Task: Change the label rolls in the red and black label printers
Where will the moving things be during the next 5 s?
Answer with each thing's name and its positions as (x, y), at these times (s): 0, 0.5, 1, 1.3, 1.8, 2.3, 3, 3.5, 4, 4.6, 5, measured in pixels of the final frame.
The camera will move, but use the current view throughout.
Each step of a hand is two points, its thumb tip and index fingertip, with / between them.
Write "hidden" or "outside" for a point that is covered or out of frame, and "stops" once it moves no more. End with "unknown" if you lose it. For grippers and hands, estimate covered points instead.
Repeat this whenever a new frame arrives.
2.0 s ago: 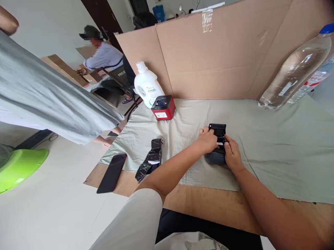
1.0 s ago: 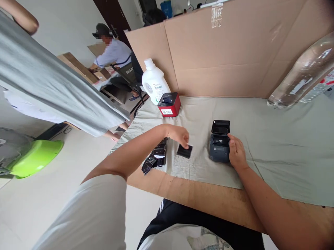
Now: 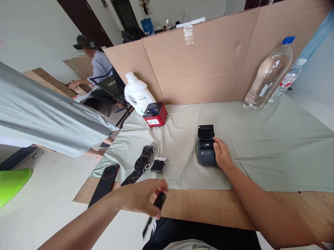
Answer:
black label printer: (206, 149) (208, 150) (207, 150) (207, 150) (206, 149) (207, 150) (207, 148) (208, 151) (205, 148) (248, 113) (252, 113)
narrow black marbled label roll: (159, 203) (211, 142) (212, 143) (212, 143) (211, 143) (211, 144) (208, 145) hidden hidden hidden hidden
left hand: (161, 208)/(166, 189) (220, 138)/(209, 140) (210, 144)/(210, 140) (210, 144)/(211, 141) (209, 142)/(210, 139) (209, 146)/(210, 144) (199, 128)/(199, 123) (203, 151)/(205, 143) (190, 146)/(194, 140) (209, 160)/(209, 149) (214, 174)/(211, 157)
right hand: (216, 143)/(212, 139) (217, 144)/(213, 139) (217, 145)/(213, 139) (217, 145)/(213, 139) (217, 145)/(213, 140) (217, 144)/(213, 140) (217, 145)/(211, 144) (216, 147)/(212, 143) (201, 155)/(205, 144) (242, 118)/(252, 110) (242, 117)/(252, 109)

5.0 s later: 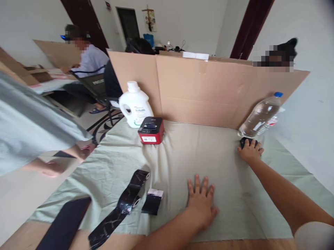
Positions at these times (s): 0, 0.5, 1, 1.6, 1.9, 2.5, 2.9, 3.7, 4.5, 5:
red label printer: (151, 131) (152, 131) (177, 134) (213, 174) stops
wide black marbled label roll: hidden hidden hidden hidden hidden hidden (216, 173) (215, 170) (152, 184) (146, 178)
wide black marbled label roll: (141, 176) (141, 176) (141, 176) (141, 176) (141, 176) (141, 176) (141, 176) (141, 176) (135, 174) (130, 172)
left hand: (221, 213)/(214, 189) (139, 128)/(139, 127) (167, 138)/(167, 131) (205, 187)/(198, 173) (203, 179)/(202, 159) (204, 180)/(197, 153) (203, 179)/(200, 156) (215, 174)/(214, 170) (153, 186)/(159, 177) (139, 174)/(145, 158)
right hand: (239, 146)/(247, 139) (162, 137)/(165, 128) (185, 150)/(187, 134) (231, 201)/(230, 180) (236, 175)/(225, 169) (225, 188)/(223, 178) (230, 189)/(223, 180) (232, 188)/(227, 178) (231, 187)/(225, 178) (229, 187)/(225, 178)

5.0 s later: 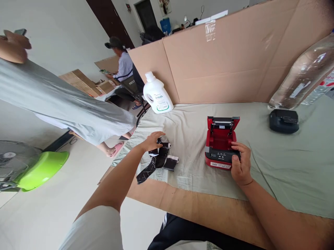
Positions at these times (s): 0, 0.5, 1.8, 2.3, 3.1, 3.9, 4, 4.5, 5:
red label printer: (221, 146) (221, 146) (221, 146) (220, 145) (221, 146) (220, 145) (215, 144) (170, 113) (169, 113)
wide black marbled label roll: (156, 144) (163, 129) (229, 141) (224, 145) hidden hidden hidden hidden hidden
left hand: (161, 145)/(165, 135) (164, 134)/(166, 126) (234, 137)/(227, 146) (216, 124)/(215, 114) (216, 156)/(212, 143) (209, 142)/(209, 134) (204, 139)/(203, 131) (165, 107)/(167, 108) (168, 108)/(168, 107)
right hand: (235, 156)/(232, 148) (235, 155)/(233, 148) (242, 156)/(238, 145) (227, 157)/(228, 158) (218, 158)/(231, 146) (240, 148)/(231, 141) (233, 151)/(227, 140) (219, 155)/(216, 146) (214, 156)/(211, 150)

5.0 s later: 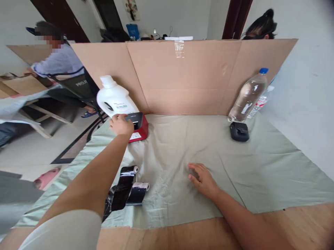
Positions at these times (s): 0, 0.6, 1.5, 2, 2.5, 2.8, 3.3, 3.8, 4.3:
black label printer: (239, 131) (239, 129) (194, 173) stops
left hand: (135, 121)/(135, 120) (199, 180)/(197, 166) (181, 167)/(187, 160) (185, 169)/(187, 158) (186, 173)/(188, 155) (187, 173)/(186, 156) (188, 157)/(188, 160) (198, 165)/(197, 167) (199, 168)/(199, 163)
right hand: (190, 175)/(187, 167) (231, 135)/(239, 126) (196, 182)/(195, 173) (199, 176)/(204, 159) (199, 176)/(205, 159) (203, 171)/(205, 161) (203, 170)/(205, 163) (206, 170)/(205, 163) (207, 169)/(205, 164)

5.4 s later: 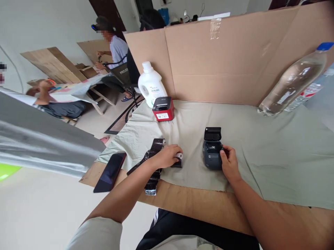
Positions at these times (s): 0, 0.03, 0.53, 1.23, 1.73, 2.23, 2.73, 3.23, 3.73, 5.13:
black label printer: (212, 151) (212, 151) (214, 152) (215, 151) (217, 152) (214, 151) (256, 119) (271, 122) stops
red label printer: (163, 109) (163, 109) (163, 109) (163, 109) (163, 109) (163, 109) (163, 109) (163, 109) (163, 109) (215, 148)
small black and white label roll: (177, 158) (182, 158) (217, 148) (215, 149) hidden hidden hidden hidden hidden hidden
left hand: (177, 160)/(183, 156) (182, 162)/(188, 156) (216, 149)/(217, 146) (214, 134)/(214, 125) (216, 159)/(216, 146) (204, 154)/(205, 142) (219, 172)/(221, 157) (220, 172)/(221, 157) (189, 121)/(179, 114) (221, 156)/(205, 136)
right hand: (222, 150)/(223, 147) (221, 150)/(223, 146) (216, 155)/(222, 145) (219, 157)/(216, 156) (215, 159)/(217, 147) (206, 160)/(216, 145) (249, 126)/(263, 116) (243, 127)/(254, 119) (210, 144)/(213, 136) (229, 157)/(230, 145)

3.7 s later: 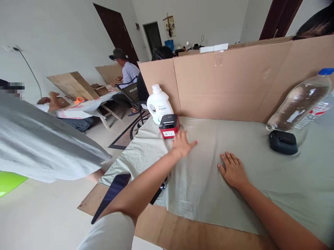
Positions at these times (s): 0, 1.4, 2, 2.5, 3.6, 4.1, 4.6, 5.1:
red label printer: (169, 126) (226, 170) stops
wide black marbled label roll: hidden hidden hidden hidden (229, 169) (228, 166) (197, 160) (170, 161)
left hand: (197, 141)/(186, 133) (236, 184)/(215, 158) (216, 181)/(214, 166) (213, 172)/(212, 160) (220, 163)/(222, 155) (226, 168)/(226, 165) (199, 160)/(195, 152) unknown
right hand: (219, 164)/(221, 154) (244, 183)/(242, 168) (253, 187)/(245, 169) (250, 185)/(244, 169) (237, 198)/(246, 177) (238, 196)/(245, 176) (238, 195)/(244, 177) (235, 192)/(240, 176)

